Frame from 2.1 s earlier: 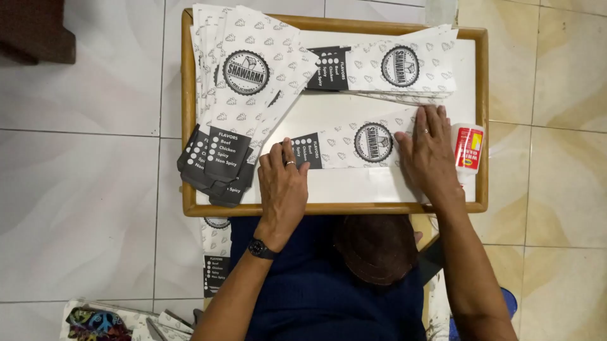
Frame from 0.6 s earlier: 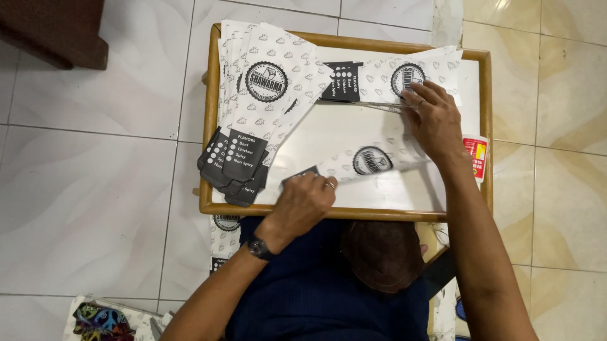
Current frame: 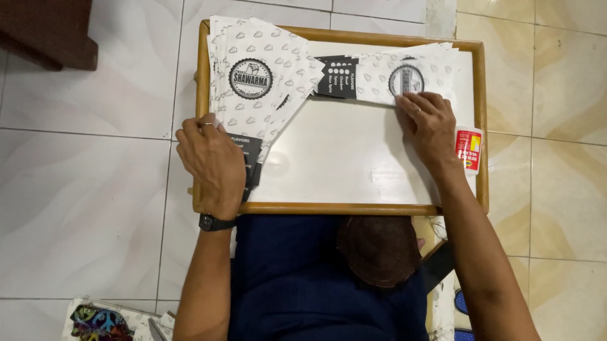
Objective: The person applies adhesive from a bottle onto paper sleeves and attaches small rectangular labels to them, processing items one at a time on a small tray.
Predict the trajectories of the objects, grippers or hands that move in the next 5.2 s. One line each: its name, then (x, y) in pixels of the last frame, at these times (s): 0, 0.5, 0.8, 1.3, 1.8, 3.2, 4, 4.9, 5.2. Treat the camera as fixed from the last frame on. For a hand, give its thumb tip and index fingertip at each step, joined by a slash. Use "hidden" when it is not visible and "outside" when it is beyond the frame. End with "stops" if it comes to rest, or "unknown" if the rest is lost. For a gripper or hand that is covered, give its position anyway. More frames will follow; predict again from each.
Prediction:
white glue bottle with red cap: (468, 152) (468, 152) (459, 161) (474, 163) (477, 162) (332, 169) (447, 148) stops
printed shawarma paper sleeve: (389, 81) (372, 154) (373, 153) (370, 152) (369, 151) (370, 149) (365, 154) (345, 165) (382, 157)
left hand: (214, 127)/(216, 127) (336, 178)/(336, 160) (337, 184)/(337, 166) (329, 157)/(324, 160) (328, 155)/(324, 158) (324, 146)/(322, 149) (339, 191)/(341, 174) (332, 183)/(325, 168) (329, 178)/(320, 153)
right hand: (401, 106)/(398, 99) (417, 165)/(413, 152) (447, 166)/(465, 147) (468, 167)/(490, 168) (473, 164)/(497, 171) (337, 179)/(354, 164) (345, 214)/(348, 172) (343, 181)/(350, 150) (387, 173)/(399, 137)

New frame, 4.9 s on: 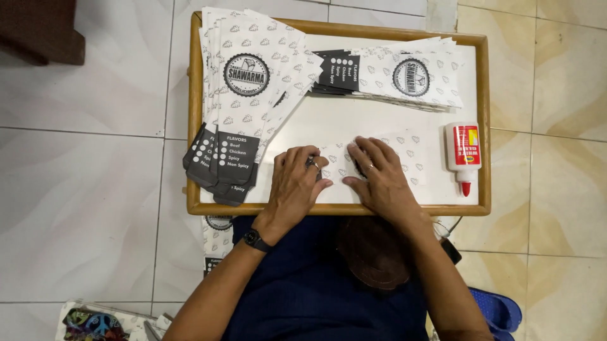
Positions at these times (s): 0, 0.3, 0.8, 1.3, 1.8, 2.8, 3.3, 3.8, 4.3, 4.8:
white glue bottle with red cap: (464, 152) (464, 152) (464, 152) (464, 152) (482, 152) (504, 151) (469, 170) (453, 172) (438, 174) (336, 172)
printed shawarma paper sleeve: (344, 163) (382, 153) (356, 164) (363, 161) (249, 74) (259, 109) stops
printed shawarma paper sleeve: (393, 76) (393, 76) (393, 76) (393, 76) (391, 120) (364, 152) (366, 150) (365, 149) (365, 145) (363, 138)
left hand: (331, 181)/(324, 166) (328, 176)/(318, 150) (349, 171)/(338, 139) (345, 172)/(328, 142) (212, 99)/(211, 99) (328, 158)/(332, 162) (331, 142)/(325, 148) (330, 141)/(325, 146) (330, 138)/(326, 141) (327, 137)/(329, 138)
right hand: (342, 179)/(349, 147) (387, 171)/(400, 133) (360, 185)/(361, 146) (421, 119)/(414, 108) (417, 130)/(406, 128) (484, 158)/(501, 149) (457, 175)/(482, 173) (444, 175)/(465, 171) (431, 176)/(454, 167) (339, 181)/(357, 170)

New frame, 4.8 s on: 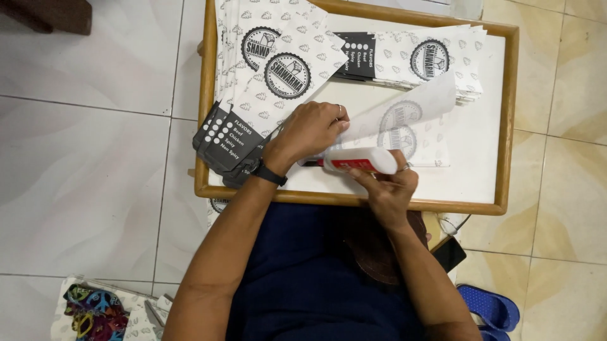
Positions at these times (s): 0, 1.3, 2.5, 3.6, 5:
white glue bottle with red cap: (356, 161) (397, 184) (482, 166) (527, 176) (461, 180)
printed shawarma paper sleeve: (382, 128) (379, 141) (271, 48) (277, 86) (277, 86)
printed shawarma paper sleeve: (411, 59) (411, 59) (410, 58) (379, 152) (382, 150)
left hand: (345, 124)/(346, 126) (349, 169)/(351, 160) (249, 106)/(255, 77) (354, 176)/(347, 162) (349, 138)/(342, 143)
right hand: (353, 172)/(373, 162) (406, 179)/(389, 159) (411, 91)/(408, 73) (516, 177)/(537, 176) (451, 182)/(478, 173)

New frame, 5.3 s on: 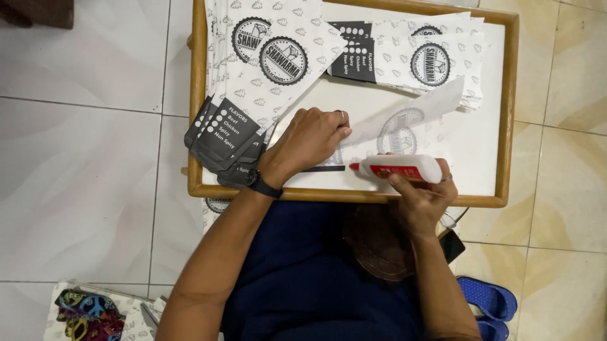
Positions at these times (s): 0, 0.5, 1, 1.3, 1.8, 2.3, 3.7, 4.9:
white glue bottle with red cap: (399, 170) (351, 171) (477, 155) (479, 153) (494, 152) stops
printed shawarma paper sleeve: (382, 135) (381, 135) (379, 147) (381, 140) (375, 139) (374, 143) (369, 144) (264, 77)
left hand: (345, 129)/(343, 127) (347, 126)/(345, 128) (353, 155)/(349, 155) (359, 164)/(354, 151) (323, 163)/(349, 149) (336, 164)/(346, 155) (340, 163)/(329, 144) (273, 125)/(248, 94)
right hand: (388, 177)/(417, 169) (345, 180)/(369, 170) (487, 146)/(503, 142) (482, 153)/(497, 133) (425, 180)/(453, 139) (373, 201)/(388, 156) (441, 174)/(458, 151) (406, 95)/(414, 65)

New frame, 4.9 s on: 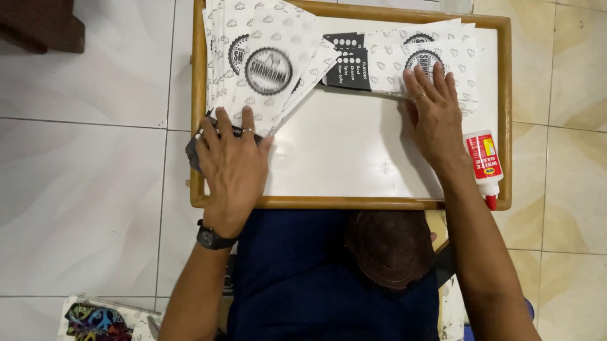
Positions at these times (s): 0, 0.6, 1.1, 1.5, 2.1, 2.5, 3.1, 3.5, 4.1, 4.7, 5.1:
white glue bottle with red cap: (484, 161) (484, 161) (496, 156) (506, 181) (479, 177) (505, 177) (394, 176) (345, 172) (391, 202) (452, 194) (462, 192)
printed shawarma paper sleeve: (403, 70) (380, 144) (378, 150) stops
left hand: (269, 136)/(244, 107) (354, 173)/(355, 158) (348, 170)/(351, 163) (347, 153)/(341, 163) (345, 148)/(340, 156) (345, 146)/(341, 152) (350, 141)/(346, 150) (347, 140)/(344, 147) (357, 192)/(359, 175) (360, 197)/(362, 170) (316, 205)/(309, 179)
right hand: (400, 102)/(405, 72) (451, 155)/(454, 142) (486, 165)/(492, 161) (492, 187)/(513, 189) (469, 186)/(487, 186) (498, 179)/(522, 184) (388, 185)/(409, 177) (351, 182)/(365, 169) (401, 202)/(382, 173) (467, 188)/(446, 169) (475, 184)/(452, 169)

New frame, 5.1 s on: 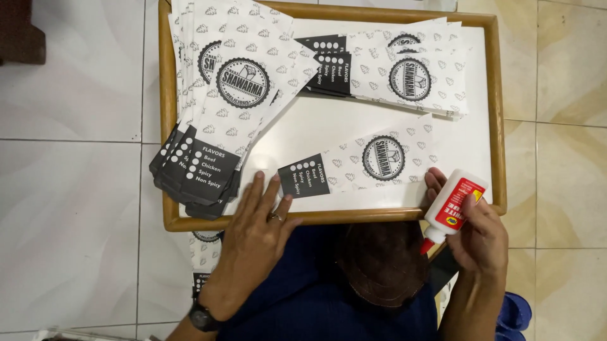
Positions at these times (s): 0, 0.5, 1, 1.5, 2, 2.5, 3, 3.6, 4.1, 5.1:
white glue bottle with red cap: (455, 205) (476, 200) (472, 164) (484, 167) (484, 167) (512, 175) (477, 195) (460, 195) (478, 197) (457, 162)
printed shawarma paper sleeve: (364, 163) (365, 165) (260, 69) (237, 99) (232, 100) stops
printed shawarma paper sleeve: (390, 79) (390, 79) (390, 79) (395, 81) (353, 164) (358, 163) (362, 166) (362, 166) (361, 164) (356, 166)
left hand: (302, 223)/(293, 196) (338, 180)/(323, 145) (183, 123)/(201, 85) (263, 130)/(232, 113) (317, 164)/(314, 157) (337, 191)/(336, 177) (332, 153)/(328, 159) (331, 153)/(326, 156) (332, 149)/(326, 155) (337, 175)/(335, 166)
right hand: (469, 194)/(443, 177) (492, 194)/(466, 172) (479, 161)/(496, 129) (415, 114)/(410, 100) (418, 172)/(419, 152) (499, 175)/(515, 182) (468, 197)/(496, 197) (451, 197)/(476, 199) (471, 197)/(494, 199) (467, 167)/(485, 159)

